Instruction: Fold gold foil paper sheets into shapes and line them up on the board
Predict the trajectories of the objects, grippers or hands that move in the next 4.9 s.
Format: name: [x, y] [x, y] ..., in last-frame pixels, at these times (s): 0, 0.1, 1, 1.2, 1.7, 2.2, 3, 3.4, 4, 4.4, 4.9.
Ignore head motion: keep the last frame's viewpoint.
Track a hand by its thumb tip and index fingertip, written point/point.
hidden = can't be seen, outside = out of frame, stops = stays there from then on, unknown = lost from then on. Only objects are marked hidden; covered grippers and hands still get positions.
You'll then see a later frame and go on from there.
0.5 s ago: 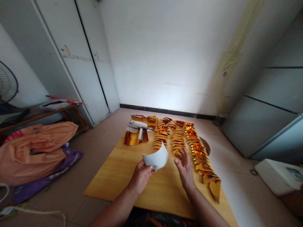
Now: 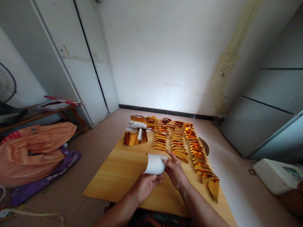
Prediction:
gold foil sheet with white back: [155, 165] [156, 163] [156, 167] [157, 170] [157, 170] [156, 163] [156, 163] [158, 164] [159, 159] [159, 159] [160, 157]
left hand: [157, 176]/[158, 169] [157, 179]/[158, 167] [151, 170]/[153, 158] [152, 171]/[153, 162] [150, 170]/[156, 166] [144, 167]/[152, 151] [149, 166]/[154, 165] [155, 169]/[155, 166] [155, 161]/[156, 161] [155, 161]/[158, 158] [155, 159]/[158, 156]
right hand: [165, 160]/[166, 151] [164, 159]/[167, 149] [163, 173]/[162, 164] [167, 186]/[161, 178] [165, 177]/[161, 177] [164, 164]/[162, 158] [165, 163]/[161, 160] [165, 162]/[165, 164] [165, 158]/[165, 160] [165, 157]/[165, 159] [158, 160]/[164, 156]

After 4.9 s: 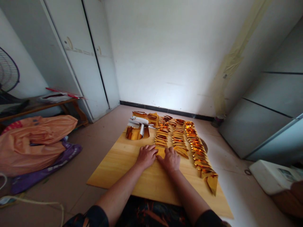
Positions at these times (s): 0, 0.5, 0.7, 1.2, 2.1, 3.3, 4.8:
left hand: [155, 154]/[158, 152] [155, 156]/[158, 151] [154, 156]/[158, 151] [151, 154]/[158, 151] [154, 154]/[157, 152] [153, 150]/[156, 146] [152, 150]/[157, 145]
right hand: [158, 155]/[165, 152] [159, 156]/[165, 152] [162, 157]/[165, 153] [169, 155]/[166, 157] [165, 156]/[165, 151] [165, 149]/[165, 151] [165, 149]/[165, 151]

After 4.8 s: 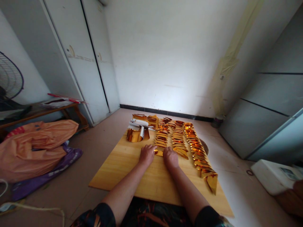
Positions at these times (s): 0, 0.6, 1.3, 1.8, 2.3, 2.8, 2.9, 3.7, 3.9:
left hand: [153, 151]/[157, 147] [154, 151]/[157, 148] [154, 152]/[157, 155] [156, 153]/[156, 154] [155, 153]/[156, 153] [151, 154]/[156, 153] [151, 154]/[157, 151] [152, 154]/[156, 151] [152, 154]/[156, 154]
right hand: [166, 150]/[165, 152] [166, 151]/[165, 152] [166, 151]/[165, 153] [160, 154]/[164, 153] [166, 156]/[165, 154] [170, 156]/[167, 153] [171, 155]/[168, 152] [170, 156]/[167, 156] [170, 157]/[166, 153]

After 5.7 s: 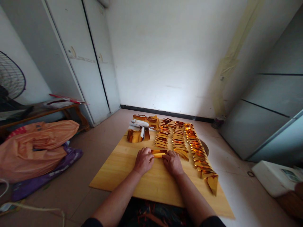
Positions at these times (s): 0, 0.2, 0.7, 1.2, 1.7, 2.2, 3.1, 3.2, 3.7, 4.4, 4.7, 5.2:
left hand: [152, 158]/[154, 159] [153, 158]/[154, 160] [152, 155]/[153, 158] [152, 154]/[152, 155] [153, 154]/[151, 154] [152, 154]/[151, 152] [154, 156]/[155, 156] [155, 156]/[155, 157] [155, 156]/[154, 156] [150, 157]/[155, 156] [152, 157]/[155, 154] [154, 157]/[154, 160]

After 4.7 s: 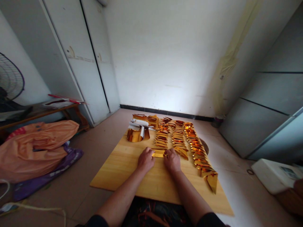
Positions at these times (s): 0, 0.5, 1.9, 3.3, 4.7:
left hand: [152, 157]/[155, 153] [154, 156]/[154, 159] [150, 161]/[155, 159] [154, 162]/[154, 162] [154, 162]/[156, 152]
right hand: [167, 156]/[165, 155] [166, 157]/[165, 159] [166, 161]/[165, 159] [164, 160]/[165, 163] [160, 157]/[160, 158]

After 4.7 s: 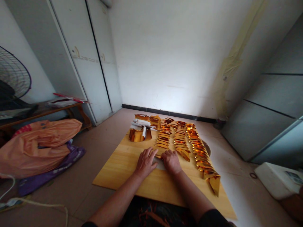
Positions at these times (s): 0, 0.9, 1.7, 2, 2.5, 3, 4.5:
left hand: [155, 162]/[157, 152] [157, 162]/[157, 162] [157, 162]/[160, 160] [157, 161]/[160, 160] [156, 162]/[159, 160] [157, 161]/[158, 161] [161, 167]/[161, 163]
right hand: [162, 157]/[162, 158] [168, 162]/[163, 159] [165, 165]/[166, 163] [163, 157]/[162, 158] [159, 155]/[163, 154] [169, 158]/[169, 157] [166, 165]/[163, 163]

